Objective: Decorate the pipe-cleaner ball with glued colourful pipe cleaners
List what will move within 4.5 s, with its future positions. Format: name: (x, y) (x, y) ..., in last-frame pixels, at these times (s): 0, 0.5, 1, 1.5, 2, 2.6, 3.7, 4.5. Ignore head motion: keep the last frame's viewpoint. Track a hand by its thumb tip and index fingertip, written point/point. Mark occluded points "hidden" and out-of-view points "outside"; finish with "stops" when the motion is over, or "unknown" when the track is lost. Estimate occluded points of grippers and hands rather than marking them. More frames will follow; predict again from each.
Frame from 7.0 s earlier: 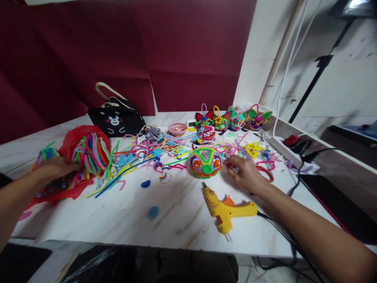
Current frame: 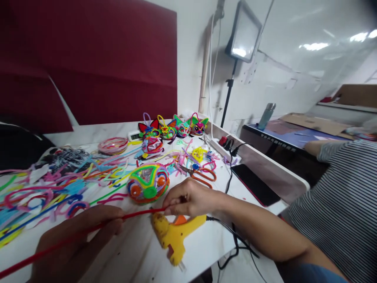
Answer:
red pipe cleaner: (88, 230) (106, 248) (109, 262) outside (105, 281) outside outside (119, 272)
pink pipe cleaner: hidden hidden hidden hidden hidden hidden (101, 175) (146, 170)
right hand: (164, 219)/(161, 216) (184, 229)/(179, 219) (186, 182)/(185, 180) (172, 244)/(173, 245) (170, 228)/(174, 225) (172, 234)/(173, 233) (174, 238)/(173, 238) (173, 236)/(174, 239)

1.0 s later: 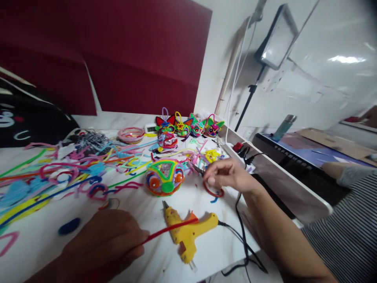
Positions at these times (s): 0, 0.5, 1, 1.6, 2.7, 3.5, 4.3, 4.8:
red pipe cleaner: (134, 245) (121, 272) (127, 262) (120, 266) (119, 269) (136, 255) (143, 252) (148, 249)
pink pipe cleaner: hidden hidden hidden hidden (125, 161) (166, 163) (162, 158) (164, 160)
left hand: (134, 242)/(147, 239) (145, 252)/(153, 241) (148, 242)/(155, 234) (130, 181)/(131, 186) (121, 162)/(121, 159) (159, 160)/(163, 151) (147, 159)/(152, 156) (148, 177)/(152, 166)
right hand: (207, 182)/(204, 180) (188, 240)/(187, 240) (185, 224)/(187, 221) (186, 230)/(186, 229) (187, 234)/(186, 234) stops

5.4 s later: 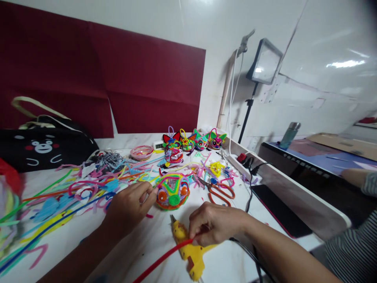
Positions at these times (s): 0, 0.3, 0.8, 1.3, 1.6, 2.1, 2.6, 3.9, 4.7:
red pipe cleaner: (159, 261) (156, 262) (164, 160) (152, 174) (152, 170) (161, 169) (161, 173) (120, 194) (109, 192)
pink pipe cleaner: (172, 174) (172, 174) (169, 178) (168, 177) (161, 173) (125, 161) hidden hidden hidden
left hand: (156, 189)/(148, 201) (156, 190)/(147, 204) (156, 190)/(146, 203) (155, 191)/(148, 202) (148, 186)/(143, 197) (115, 174)/(116, 176) unknown
right hand: (194, 247)/(194, 248) (193, 246)/(194, 246) (190, 200)/(197, 202) (188, 205)/(194, 206) (188, 201)/(194, 203) (186, 203)/(193, 204) (184, 207)/(192, 205) (180, 176)/(179, 176) (183, 176)/(180, 172)

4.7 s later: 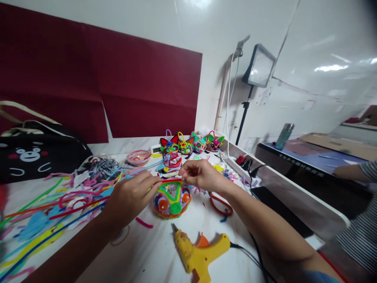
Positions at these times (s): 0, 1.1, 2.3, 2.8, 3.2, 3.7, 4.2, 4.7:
red pipe cleaner: (106, 204) (100, 219) (102, 213) (134, 192) (181, 215) (198, 169) (198, 181) (204, 192)
left hand: (158, 183)/(161, 183) (157, 185)/(162, 186) (156, 184)/(159, 186) (137, 169)/(138, 167) (158, 157)/(163, 156) (163, 190)/(163, 176) (162, 194)/(169, 183) (163, 200)/(172, 189)
right hand: (184, 182)/(181, 178) (180, 184)/(180, 183) (183, 184)/(181, 184) (175, 185)/(176, 182) (160, 187)/(168, 182) (199, 170)/(201, 173) (199, 183)/(199, 186) (202, 193)/(199, 197)

